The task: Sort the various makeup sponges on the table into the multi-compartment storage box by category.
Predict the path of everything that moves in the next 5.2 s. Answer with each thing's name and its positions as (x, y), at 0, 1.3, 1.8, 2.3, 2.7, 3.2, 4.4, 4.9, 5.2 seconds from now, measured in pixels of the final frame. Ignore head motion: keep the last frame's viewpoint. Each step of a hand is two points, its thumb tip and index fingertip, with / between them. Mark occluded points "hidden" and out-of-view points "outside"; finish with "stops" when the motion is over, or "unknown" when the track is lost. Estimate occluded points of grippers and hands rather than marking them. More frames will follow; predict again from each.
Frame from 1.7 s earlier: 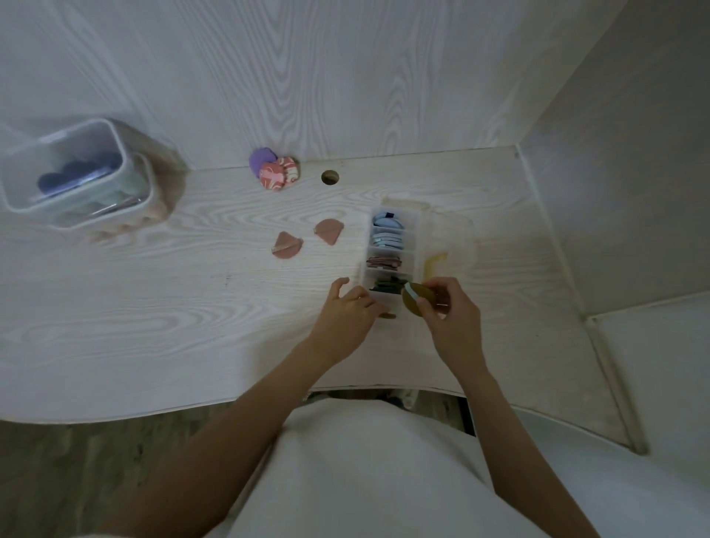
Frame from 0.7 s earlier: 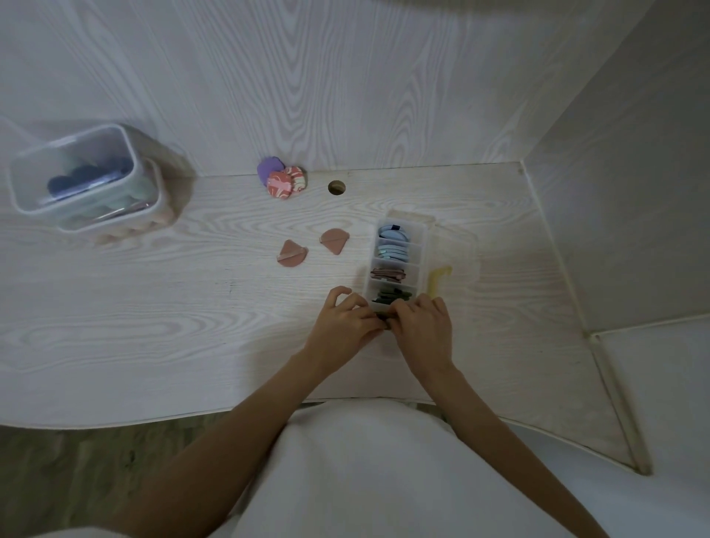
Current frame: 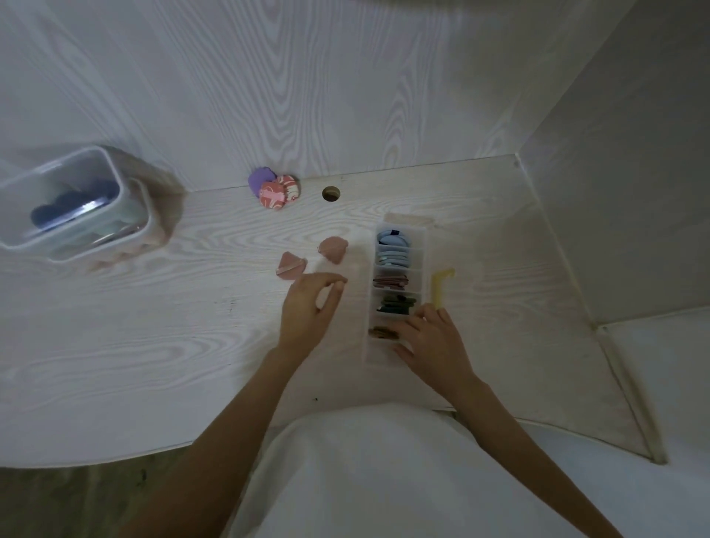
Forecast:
purple makeup puff: (261, 180) (374, 259) (387, 280) (381, 278) stops
dusty pink triangular puff: (291, 265) (291, 265) (291, 265) (291, 265) (291, 265) (294, 270) (392, 313) (382, 313) (376, 313)
dusty pink triangular puff: (333, 249) (333, 249) (333, 249) (333, 249) (333, 249) hidden (401, 300) (388, 309) (380, 311)
left hand: (339, 280)/(343, 279) (359, 263)/(356, 254) (382, 273)/(383, 274) (372, 278)/(381, 273) (334, 266)/(342, 256) (300, 263)/(289, 258) (383, 325)/(387, 315) (384, 319)/(377, 310) (309, 257)/(311, 251)
right hand: (394, 344)/(394, 328) (395, 290)/(388, 284) (396, 299)/(397, 284) (400, 289)/(392, 282) (397, 283)/(393, 279) (322, 243)/(323, 229) (412, 302)/(411, 301) (401, 307)/(398, 307) (394, 331)/(390, 308)

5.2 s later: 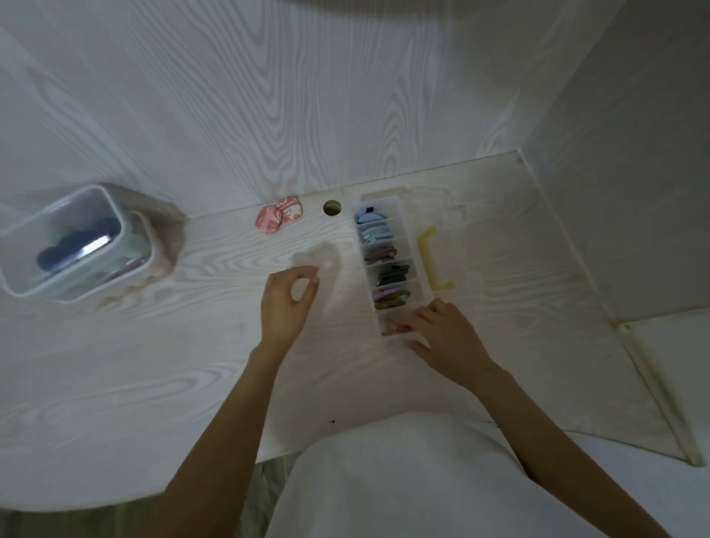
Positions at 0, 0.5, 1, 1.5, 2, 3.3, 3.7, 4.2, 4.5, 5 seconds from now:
red-white patterned puff with pink strap: (268, 219) (269, 216) (310, 240) (388, 303) (384, 312) (383, 306) stops
red-white patterned puff: (290, 209) (290, 209) (290, 209) (290, 209) (290, 209) (290, 206) (370, 262) (387, 295) (387, 296) (378, 301)
left hand: (315, 277)/(316, 271) (278, 220)/(268, 213) (314, 240)/(298, 233) (394, 305)/(391, 298) (383, 309)/(392, 300) (287, 211)/(280, 203) (358, 266)/(352, 259) (381, 297)/(378, 294) (382, 296)/(383, 290) (374, 299)/(367, 290)
right hand: (408, 346)/(402, 323) (399, 322)/(387, 311) (398, 318)/(387, 308) (400, 322)/(386, 309) (399, 318)/(388, 313) (400, 312)/(382, 300) (402, 311)/(385, 299) (400, 310)/(385, 300) (401, 306)/(387, 300) (388, 296)/(392, 298)

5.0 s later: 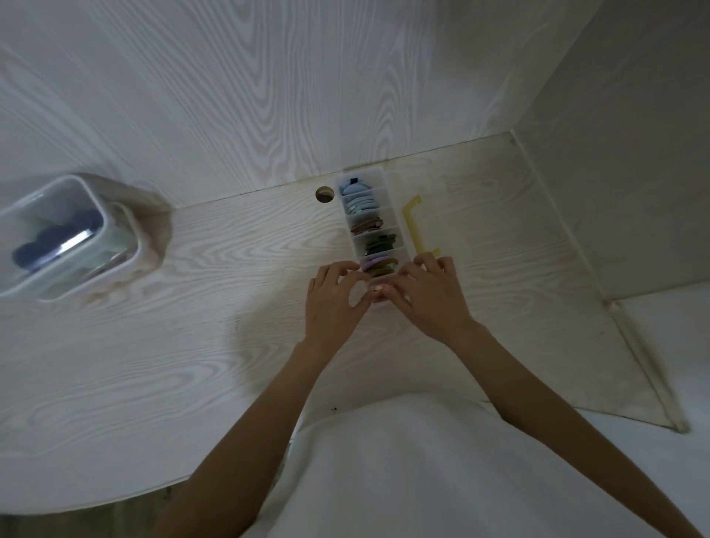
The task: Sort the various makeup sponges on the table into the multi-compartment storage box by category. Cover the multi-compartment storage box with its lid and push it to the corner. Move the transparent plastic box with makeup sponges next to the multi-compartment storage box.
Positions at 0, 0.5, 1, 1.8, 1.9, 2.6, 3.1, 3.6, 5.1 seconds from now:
multi-compartment storage box with yellow handle: (373, 233) (373, 233) (373, 233) (391, 259) (408, 267) (467, 202) (520, 174) (528, 162) hidden
stacked transparent plastic boxes of makeup sponges: (63, 240) (63, 240) (63, 240) (63, 240) (63, 240) (63, 240) (63, 240) (63, 240) (117, 249)
left hand: (373, 287)/(365, 278) (372, 290)/(364, 279) (369, 282)/(354, 258) (377, 237)/(363, 200) (402, 257)/(393, 221) (421, 220)/(405, 219) (513, 175)/(495, 150) (509, 175)/(498, 158) (56, 282)/(42, 267)
right hand: (387, 284)/(391, 285) (395, 290)/(387, 287) (452, 273)/(469, 257) (417, 300)/(411, 276) (430, 299)/(420, 277) (505, 230)/(509, 202) (534, 233)/(547, 206) (530, 205)/(547, 177) (148, 235)/(161, 218)

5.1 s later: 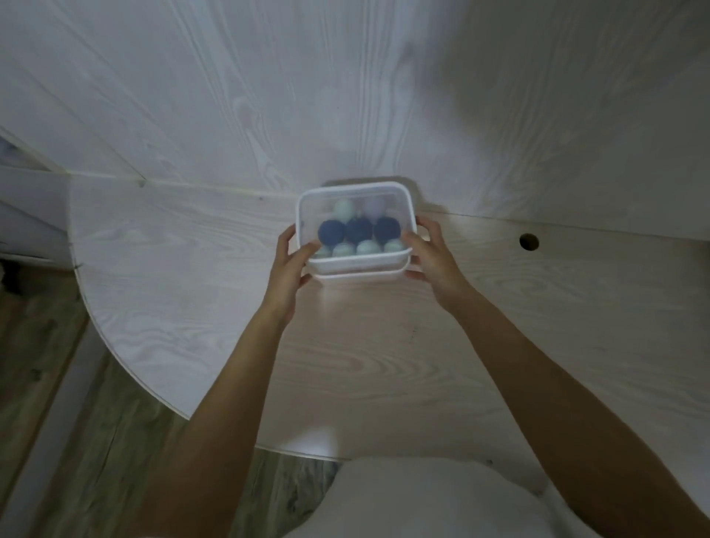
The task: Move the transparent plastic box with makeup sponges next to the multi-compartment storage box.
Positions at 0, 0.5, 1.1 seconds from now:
stacked transparent plastic boxes of makeup sponges: (356, 230) (584, 298) (692, 264)
left hand: (317, 243)/(304, 224) (577, 313)/(553, 285) outside/(679, 268)
right hand: (402, 230)/(409, 218) (683, 333)/(672, 327) outside

